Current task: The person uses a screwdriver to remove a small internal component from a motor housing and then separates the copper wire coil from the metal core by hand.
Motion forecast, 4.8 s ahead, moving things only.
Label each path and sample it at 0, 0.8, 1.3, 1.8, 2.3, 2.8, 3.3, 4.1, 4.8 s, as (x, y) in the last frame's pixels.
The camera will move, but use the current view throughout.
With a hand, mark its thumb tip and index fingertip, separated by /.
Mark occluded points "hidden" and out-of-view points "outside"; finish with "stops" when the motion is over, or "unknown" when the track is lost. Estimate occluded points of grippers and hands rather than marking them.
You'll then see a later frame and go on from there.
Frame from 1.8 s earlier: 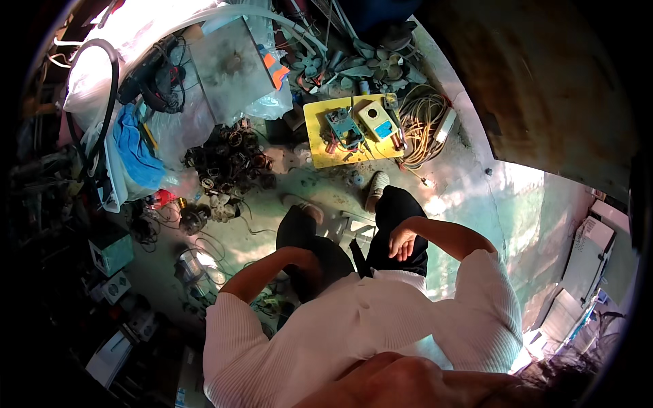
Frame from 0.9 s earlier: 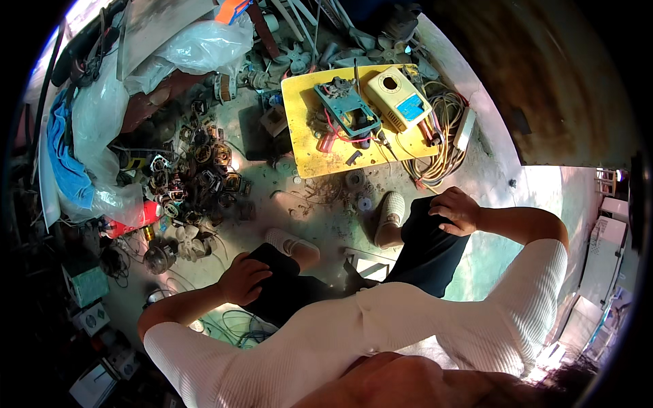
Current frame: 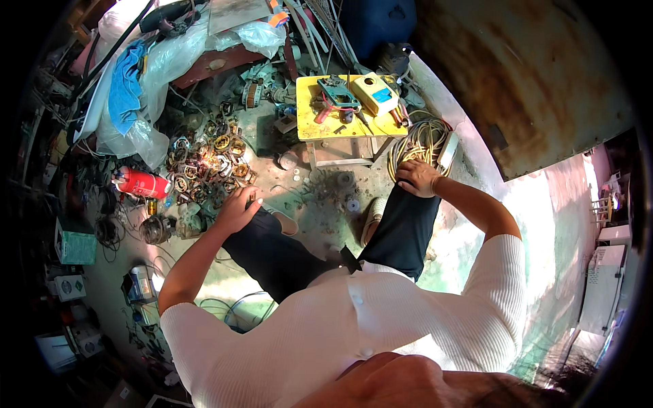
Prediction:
teal housing with rotary switch and wires: (340, 94) (340, 94) (337, 93) (336, 93) (310, 100) (294, 106) (286, 101) (285, 100) (280, 102)
screwdriver with black ribbed handle: (363, 120) (363, 120) (365, 81) (356, 83) (347, 79) (337, 75) (322, 81) (314, 93) (315, 99)
left hand: (259, 202)/(256, 190) (286, 143)/(286, 137) (321, 92)/(318, 89) (330, 97)/(322, 88) (303, 103)/(311, 92) (286, 98)/(290, 93) (293, 99)/(290, 93) (299, 103)/(289, 96) (295, 106)/(286, 106)
right hand: (401, 184)/(399, 177) (366, 124)/(371, 120) (361, 88)/(369, 92) (348, 85)/(355, 90) (356, 77)/(344, 89) (349, 78)/(348, 73) (329, 90)/(330, 82) (323, 94)/(316, 105) (318, 103)/(315, 103)

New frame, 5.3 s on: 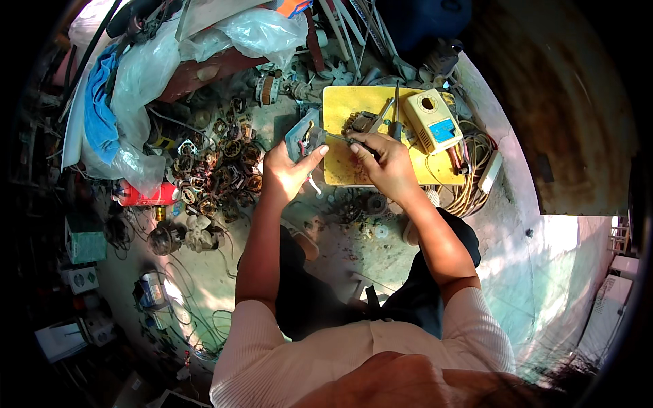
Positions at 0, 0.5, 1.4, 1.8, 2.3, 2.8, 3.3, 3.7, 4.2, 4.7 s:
teal housing with rotary switch and wires: (304, 137) (302, 141) (309, 142) (312, 139) (315, 142) (321, 143) (316, 159) (319, 165) (326, 164) (329, 165)
screwdriver with black ribbed handle: (357, 144) (351, 150) (355, 152) (360, 145) (361, 148) (375, 134) (371, 138) (372, 134) (375, 129) (376, 128)
left hand: (325, 151)/(310, 149) (323, 151)/(309, 138) (331, 155)/(316, 143) (331, 153)/(321, 147) (336, 155)/(324, 151) (339, 149)/(330, 138) (332, 152)/(326, 145) (331, 146)/(331, 146) (334, 143)/(336, 138) (336, 143)/(338, 139)
right hand: (355, 147)/(354, 144) (355, 156)/(351, 141) (359, 147)/(350, 156) (359, 145)/(354, 142) (359, 151)/(367, 148) (388, 127)/(384, 128) (383, 133)/(381, 122) (379, 136)/(386, 112) (389, 132)/(391, 114) (389, 130)/(389, 112)

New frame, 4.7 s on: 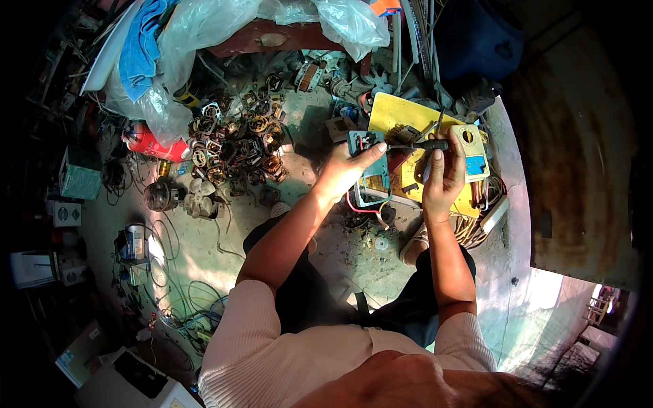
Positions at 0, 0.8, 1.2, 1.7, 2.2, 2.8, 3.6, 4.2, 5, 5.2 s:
screwdriver with black ribbed handle: (425, 145) (425, 146) (425, 146) (426, 148) (424, 152) (422, 147) (434, 154) (412, 166) (453, 158) (449, 159)
right hand: (437, 151)/(440, 135) (438, 150)/(443, 132) (432, 152)/(440, 135) (435, 154)/(445, 135) (433, 155)/(440, 138) (434, 153)/(439, 135) (429, 151)/(430, 140) (397, 159)/(402, 156) (448, 145)/(448, 135) (467, 136)/(453, 137)

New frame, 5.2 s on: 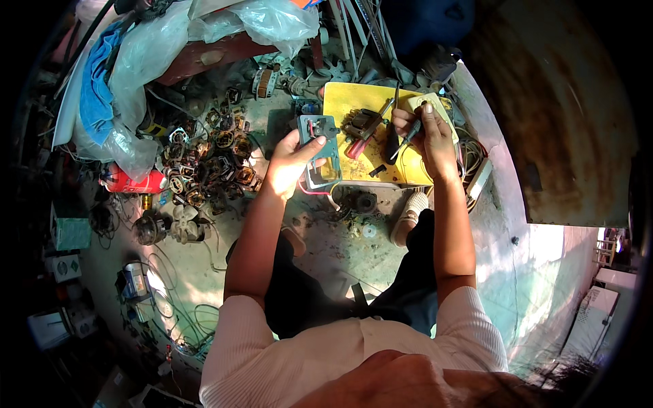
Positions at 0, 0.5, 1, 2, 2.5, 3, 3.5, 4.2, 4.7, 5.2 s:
teal housing with rotary switch and wires: (319, 150) (321, 142) (316, 140) (309, 139) (310, 131) (308, 124) (310, 119) (304, 114) (303, 114) (308, 123)
screwdriver with black ribbed handle: (410, 134) (375, 130) (370, 132) (353, 145) (358, 138) (361, 129) (363, 118) (358, 117) (357, 118) (363, 118)
left hand: (323, 138)/(322, 129) (329, 139)/(325, 127) (327, 145)/(324, 128) (324, 149)/(311, 123) (324, 141)/(311, 117) (324, 135)/(308, 113) (328, 128)/(311, 105) (322, 121)/(307, 101) (320, 122)/(306, 103) (326, 125)/(316, 106)
right hand: (423, 106)/(410, 110) (377, 132)/(373, 124) (373, 137)/(371, 131) (358, 150)/(354, 140) (361, 141)/(358, 133) (366, 132)/(364, 117) (376, 127)/(381, 105) (371, 129)/(376, 107) (372, 128)/(374, 105) (375, 127)/(380, 103)

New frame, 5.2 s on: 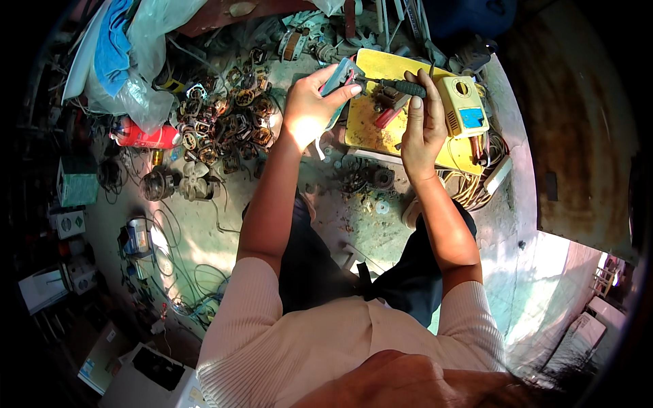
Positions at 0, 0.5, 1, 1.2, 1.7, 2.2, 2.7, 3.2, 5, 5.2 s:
teal housing with rotary switch and wires: (339, 84) (355, 105) (364, 114) (368, 120) (371, 124) (372, 123) (369, 124) (369, 120) (356, 119) (355, 113)
screwdriver with black ribbed handle: (399, 86) (414, 88) (427, 88) (428, 85) (428, 86) (451, 100) (409, 110) (420, 104) (427, 113) (429, 110)
left hand: (357, 88)/(349, 68) (361, 91)/(363, 81) (371, 101)/(376, 90) (374, 105)/(380, 95) (379, 109)/(385, 99) (376, 105)/(383, 98) (379, 107)/(385, 102) (371, 101)/(375, 100) (344, 90)/(354, 90) (339, 84)/(346, 84)
right hand: (411, 97)/(418, 74) (422, 96)/(434, 75) (437, 93)/(444, 72) (439, 87)/(447, 64) (434, 87)/(440, 67) (449, 87)/(445, 76) (393, 108)/(397, 105) (400, 102)/(401, 103) (409, 106)/(410, 103) (412, 103)/(411, 102)

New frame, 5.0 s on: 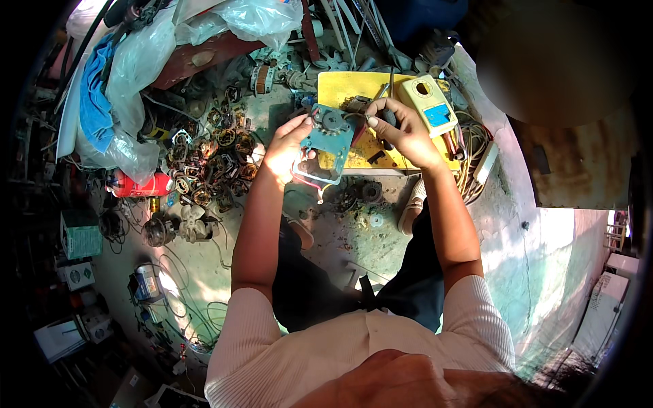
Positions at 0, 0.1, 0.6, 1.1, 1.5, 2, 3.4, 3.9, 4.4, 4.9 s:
teal housing with rotary switch and wires: (325, 143) (324, 137) (324, 143) (327, 136) (326, 132) (330, 132) (346, 135) (344, 136) (345, 137) (347, 142)
screwdriver with black ribbed handle: (388, 123) (389, 120) (394, 119) (398, 110) (383, 116) (372, 114) (377, 111) (374, 110) (378, 118) (370, 153)
left hand: (308, 118)/(319, 115) (303, 114)/(311, 111) (305, 117)/(315, 115) (307, 118)/(315, 112) (310, 116)/(317, 109) (321, 118)/(322, 110) (335, 118)/(336, 111) (332, 119)/(334, 113) (329, 120)/(335, 113) (331, 123)/(339, 117)
right hand: (369, 120)/(370, 118) (371, 117)/(370, 116) (375, 116)/(377, 113) (384, 100)/(390, 101) (391, 102)/(382, 107) (366, 115)/(366, 112) (374, 111)/(379, 95) (368, 116)/(373, 89) (370, 123)/(371, 99) (366, 124)/(365, 102)

